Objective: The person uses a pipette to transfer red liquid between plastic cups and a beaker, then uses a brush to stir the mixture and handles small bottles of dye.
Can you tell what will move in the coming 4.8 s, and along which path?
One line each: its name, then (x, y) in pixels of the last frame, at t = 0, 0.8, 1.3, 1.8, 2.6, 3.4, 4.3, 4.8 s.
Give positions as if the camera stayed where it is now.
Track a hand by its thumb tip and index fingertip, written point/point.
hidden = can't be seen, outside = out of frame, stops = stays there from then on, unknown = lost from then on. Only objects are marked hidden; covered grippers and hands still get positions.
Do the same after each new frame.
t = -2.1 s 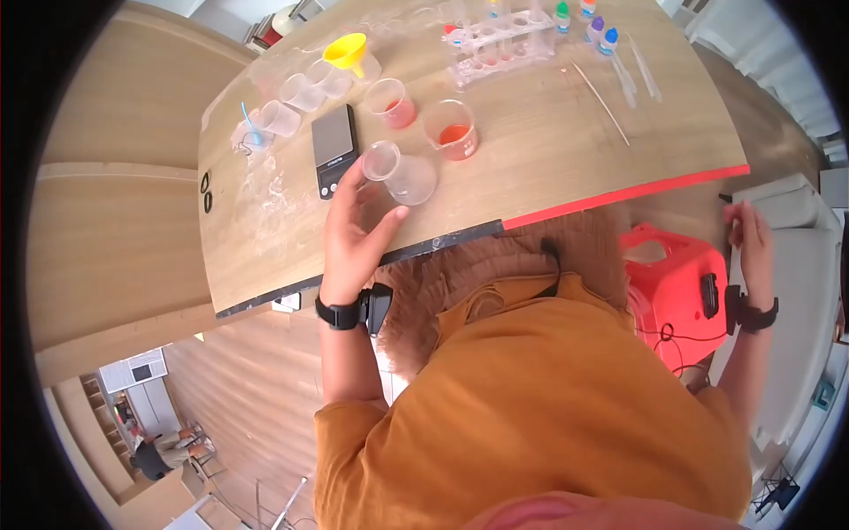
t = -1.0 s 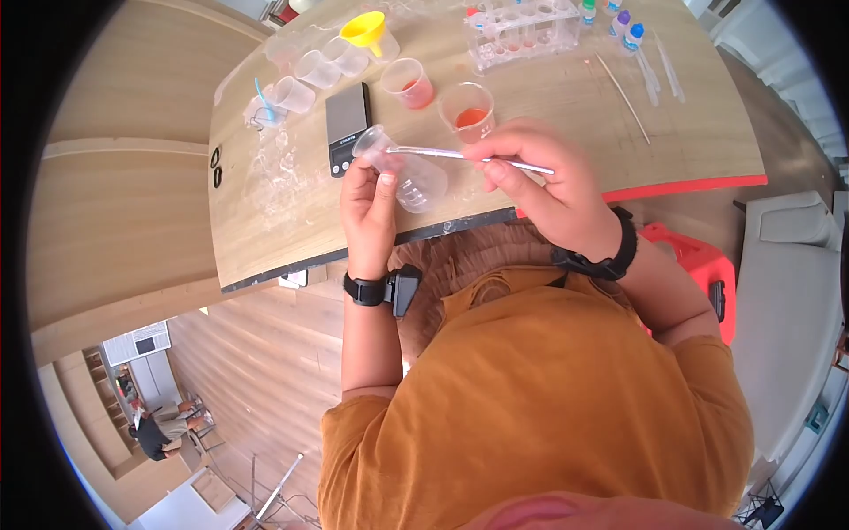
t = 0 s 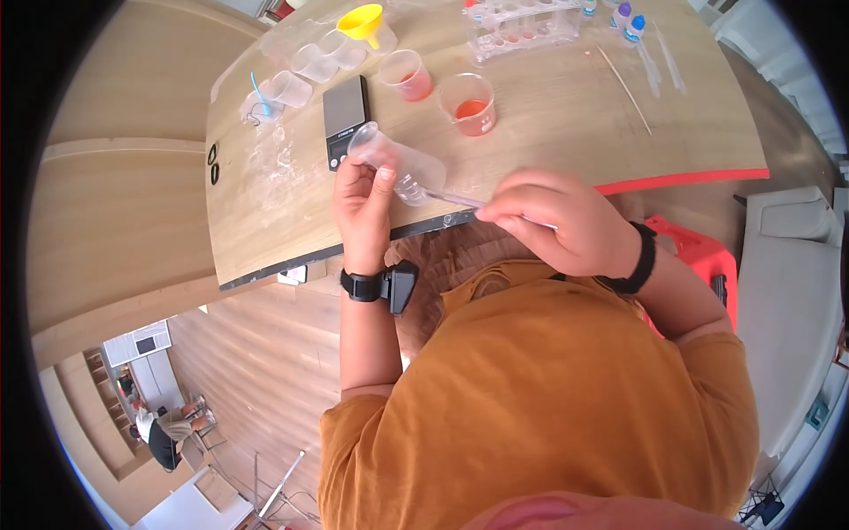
thin lilac-handled brush: (488, 208) (504, 185) (511, 180) (483, 167) (482, 170) (497, 182) (495, 217) (487, 206)
right hand: (505, 220)/(485, 215) (515, 190)/(494, 191) (518, 180)/(495, 184) (499, 173)/(479, 177) (506, 174)/(489, 176) (515, 188)/(497, 194) (502, 224)/(494, 227) (494, 228)/(489, 227)

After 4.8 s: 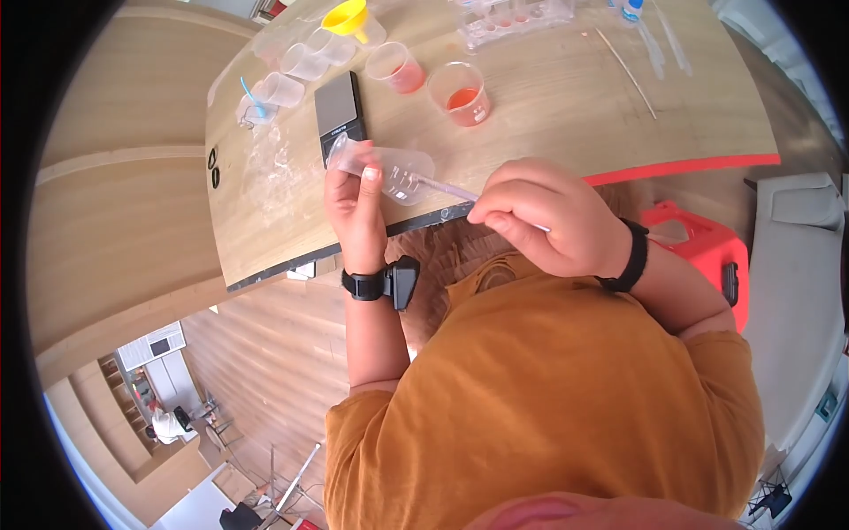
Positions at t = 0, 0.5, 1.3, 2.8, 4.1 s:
thin lilac-handled brush: (480, 201) (489, 213) (496, 220) (475, 198) (468, 207)
left hand: (369, 166)/(363, 143) (370, 165)/(363, 144) (361, 165)/(357, 142) (353, 174)/(360, 143) (359, 168)/(360, 146)

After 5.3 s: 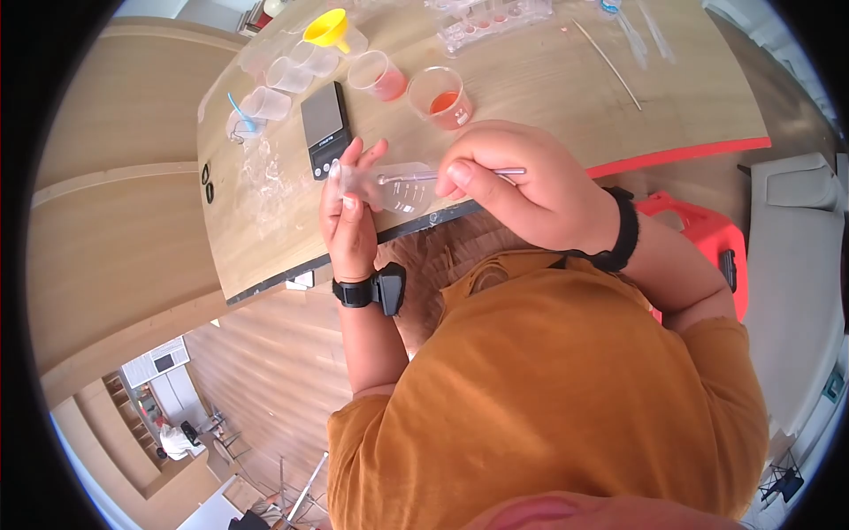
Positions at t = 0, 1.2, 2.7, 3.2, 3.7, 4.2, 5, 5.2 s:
thin lilac-handled brush: (451, 175) (467, 213) (491, 193) (434, 178) (427, 185) (426, 146) (443, 163) (442, 159)
right hand: (457, 172)/(453, 185) (467, 217)/(467, 224) (479, 188)/(477, 203) (444, 179)/(434, 194) (440, 179)/(428, 195) (437, 135)/(421, 159) (462, 156)/(441, 177) (460, 159)/(443, 175)

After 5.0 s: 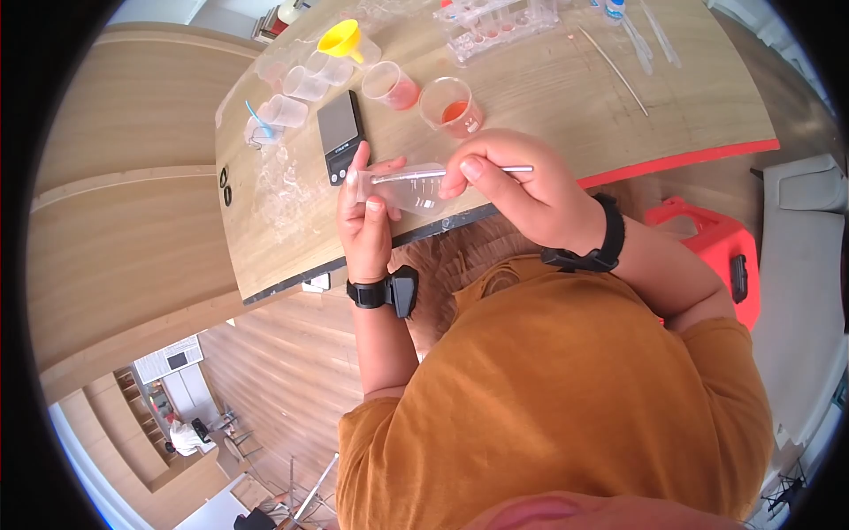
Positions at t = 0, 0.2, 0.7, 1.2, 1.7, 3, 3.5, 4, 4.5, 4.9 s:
thin lilac-handled brush: (451, 172) (450, 168) (456, 212) (471, 210) (508, 209) (495, 227) (483, 221) (460, 223) (474, 220) (483, 219)
left hand: (373, 197)/(363, 147) (364, 194)/(365, 145) (363, 191)/(360, 164) (357, 189)/(358, 165) (357, 190)/(359, 165) (364, 193)/(361, 170) (372, 191)/(357, 179) (375, 193)/(367, 170) stops
right hand: (468, 166)/(450, 185) (467, 168)/(452, 183) (476, 218)/(468, 228) (488, 216)/(483, 227) (512, 210)/(511, 222) (500, 229)/(500, 240) (495, 226)/(494, 239) (473, 230)/(470, 240) (489, 223)/(488, 236) (497, 223)/(496, 236)

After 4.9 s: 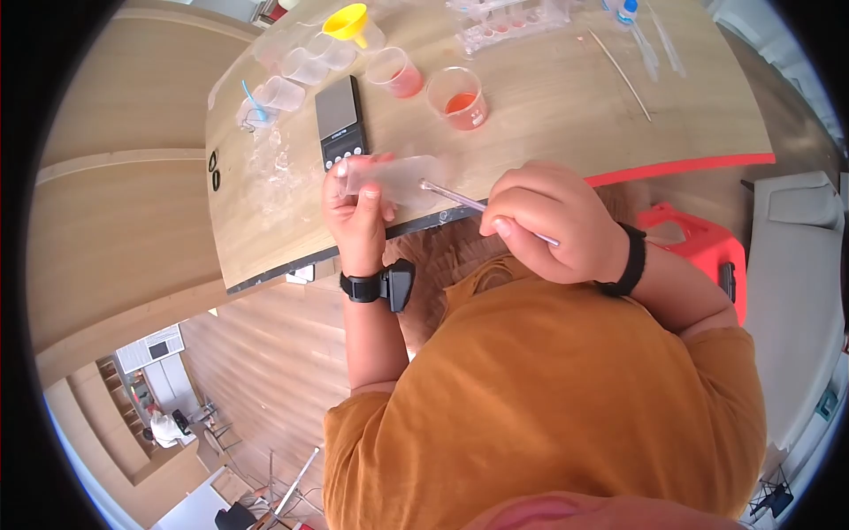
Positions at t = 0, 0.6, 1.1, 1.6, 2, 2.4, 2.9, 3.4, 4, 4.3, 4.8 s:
thin lilac-handled brush: (490, 212) (502, 202) (512, 204) (476, 198) (505, 200) (498, 209) (474, 208) (482, 201) (509, 202) (511, 201) (456, 220)
left hand: (374, 184)/(366, 161) (372, 184)/(369, 160) (375, 189)/(364, 164) (364, 192)/(366, 154) (356, 189)/(361, 156) (357, 189)/(359, 155) (364, 191)/(362, 156) stops
right hand: (505, 217)/(502, 230) (508, 205)/(507, 216) (516, 204)/(515, 215) (485, 204)/(484, 213) (501, 206)/(506, 214) (504, 216)/(495, 225) (491, 215)/(469, 218) (486, 205)/(481, 211) (513, 200)/(501, 210) (516, 197)/(505, 207) (468, 218)/(452, 230)

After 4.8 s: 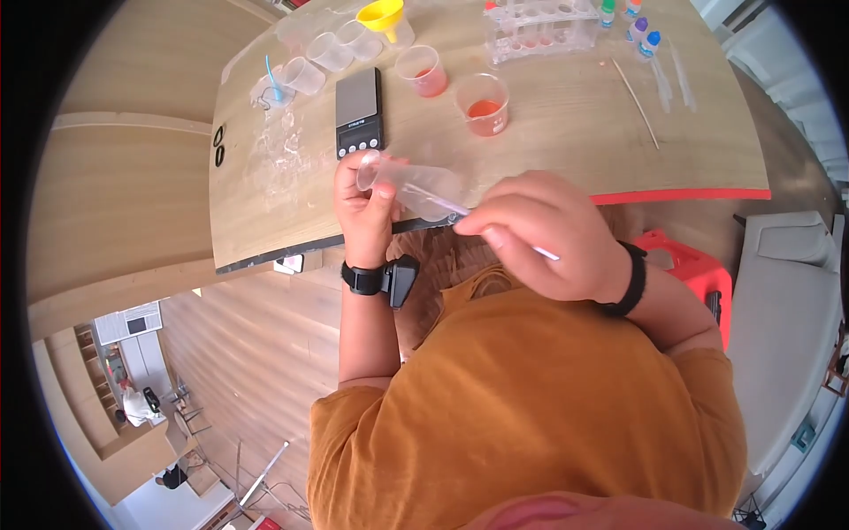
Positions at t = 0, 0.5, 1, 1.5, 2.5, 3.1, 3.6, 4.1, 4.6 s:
thin lilac-handled brush: (480, 219) (477, 219) (493, 224) (484, 223) (527, 233) (520, 221) (484, 192) (477, 204) (490, 236)
right hand: (493, 218)/(475, 227) (492, 224)/(484, 234) (501, 225)/(495, 237) (495, 237)/(476, 232) (528, 240)/(515, 238) (534, 224)/(519, 230) (495, 202)/(475, 201) (493, 209)/(474, 211) (502, 250)/(486, 251)

